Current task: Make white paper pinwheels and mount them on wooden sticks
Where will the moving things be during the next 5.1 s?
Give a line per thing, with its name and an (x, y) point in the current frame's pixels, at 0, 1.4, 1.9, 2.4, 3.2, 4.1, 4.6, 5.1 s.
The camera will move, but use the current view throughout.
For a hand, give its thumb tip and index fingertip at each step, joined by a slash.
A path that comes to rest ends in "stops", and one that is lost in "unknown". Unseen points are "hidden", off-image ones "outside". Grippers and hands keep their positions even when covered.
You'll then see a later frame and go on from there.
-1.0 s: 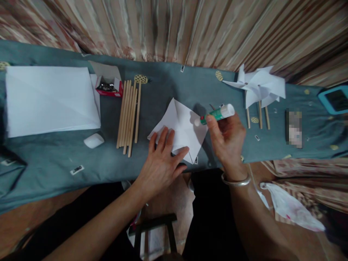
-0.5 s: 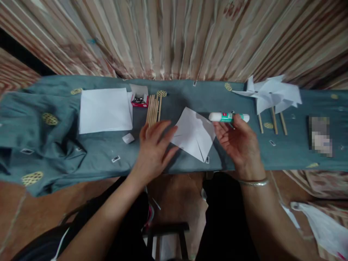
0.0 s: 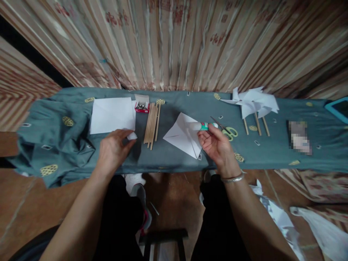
green and white glue stick: (204, 126) (184, 145) (176, 152) (130, 142) (129, 139) stops
white glue stick cap: (132, 136) (169, 148) (163, 156) (143, 151) (118, 144) stops
left hand: (136, 139)/(136, 132) (172, 153)/(172, 143) (170, 158)/(172, 149) (126, 145)/(125, 142) (185, 161)/(188, 153) (188, 160)/(187, 152) (187, 150)/(186, 150) (186, 145)/(185, 146)
right hand: (207, 124)/(207, 126) (188, 147)/(188, 141) (178, 152)/(179, 151) (205, 153)/(195, 141) (198, 163)/(195, 149) (199, 157)/(195, 147) (196, 147)/(194, 144) (191, 144)/(190, 147)

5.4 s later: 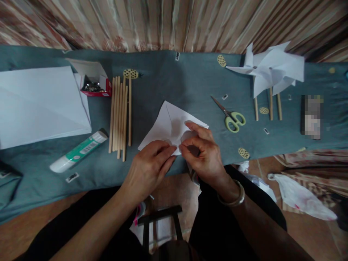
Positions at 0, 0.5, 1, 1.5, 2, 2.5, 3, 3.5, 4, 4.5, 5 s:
white slit paper square (pinwheel): (173, 134) (173, 135) (173, 135) (172, 134) (171, 134) (176, 137) (181, 141) (178, 147) (178, 144) (183, 150) (184, 152)
left hand: (175, 157)/(177, 150) (174, 157)/(175, 151) (173, 156)/(174, 150) (173, 156)/(174, 150) (173, 158)/(174, 151) (174, 158)/(174, 151) (170, 155)/(176, 146) (186, 172)/(187, 162) (183, 166)/(182, 162) (181, 173)/(182, 169) (180, 174)/(181, 170)
right hand: (182, 146)/(181, 149) (181, 146)/(177, 147) (184, 146)/(176, 142) (184, 146)/(173, 139) (187, 144)/(174, 138) (201, 128)/(197, 115) (209, 139)/(204, 138) (208, 161)/(202, 155) (211, 156)/(205, 150) (205, 164)/(197, 158) (203, 167)/(195, 163)

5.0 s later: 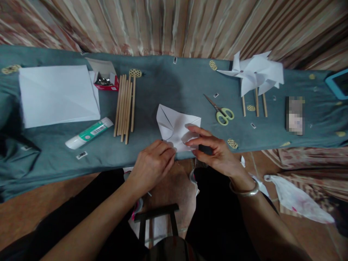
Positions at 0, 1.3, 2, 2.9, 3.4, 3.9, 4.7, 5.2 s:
left hand: (174, 155)/(175, 153) (173, 155)/(176, 148) (173, 154)/(176, 148) (173, 154)/(174, 150) (173, 154)/(175, 150) (173, 152)/(175, 147) (163, 145)/(169, 137) (170, 153)/(171, 152)
right hand: (194, 151)/(187, 146) (180, 137)/(178, 139) (178, 137)/(174, 138) (179, 143)/(170, 133) (178, 145)/(169, 133) (197, 124)/(189, 111) (198, 136)/(194, 138) (203, 139)/(190, 134)

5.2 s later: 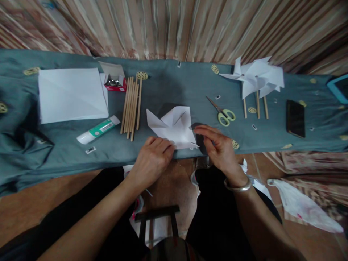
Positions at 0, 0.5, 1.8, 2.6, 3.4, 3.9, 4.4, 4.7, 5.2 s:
white slit paper square (pinwheel): (173, 130) (173, 134) (174, 134) (172, 133) (172, 134) (175, 133) (178, 134) (181, 133) (183, 134)
left hand: (173, 150)/(174, 150) (166, 154)/(169, 153) (169, 156)/(173, 151) (169, 156)/(172, 152) (172, 155)/(172, 151) (172, 153)/(173, 150) (164, 139)/(167, 139) (166, 132)/(171, 131) (183, 157)/(183, 151)
right hand: (205, 138)/(192, 133) (186, 149)/(184, 147) (179, 142)/(179, 143) (178, 141)/(171, 137) (178, 148)/(167, 134) (193, 124)/(188, 112) (202, 133)/(200, 127) (198, 144)/(197, 144) (204, 142)/(204, 138)

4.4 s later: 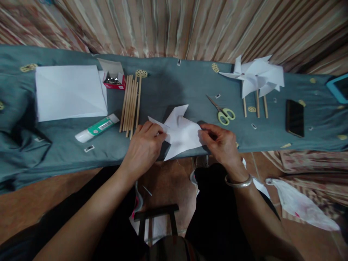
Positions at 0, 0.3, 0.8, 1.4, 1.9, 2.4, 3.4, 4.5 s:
left hand: (164, 138)/(167, 138) (166, 131)/(171, 130) (182, 156)/(183, 150) (182, 148)/(182, 146) (183, 144)/(184, 138) (179, 146)/(182, 142) stops
right hand: (202, 131)/(199, 126) (197, 143)/(197, 143) (203, 141)/(203, 137) (198, 149)/(193, 140) (193, 139)/(190, 139) (192, 134)/(186, 129) (195, 138)/(185, 132) (192, 142)/(182, 131)

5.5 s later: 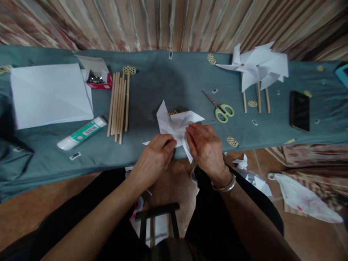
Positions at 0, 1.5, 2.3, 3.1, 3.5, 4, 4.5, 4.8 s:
left hand: (174, 147)/(177, 145) (174, 148)/(179, 142) (174, 147)/(178, 142) (174, 147)/(178, 142) (159, 133)/(158, 118) (161, 137)/(159, 117) (175, 142)/(176, 134) (177, 142)/(175, 133)
right hand: (188, 135)/(183, 131) (187, 137)/(181, 133) (185, 139)/(178, 132) (184, 143)/(174, 132) stops

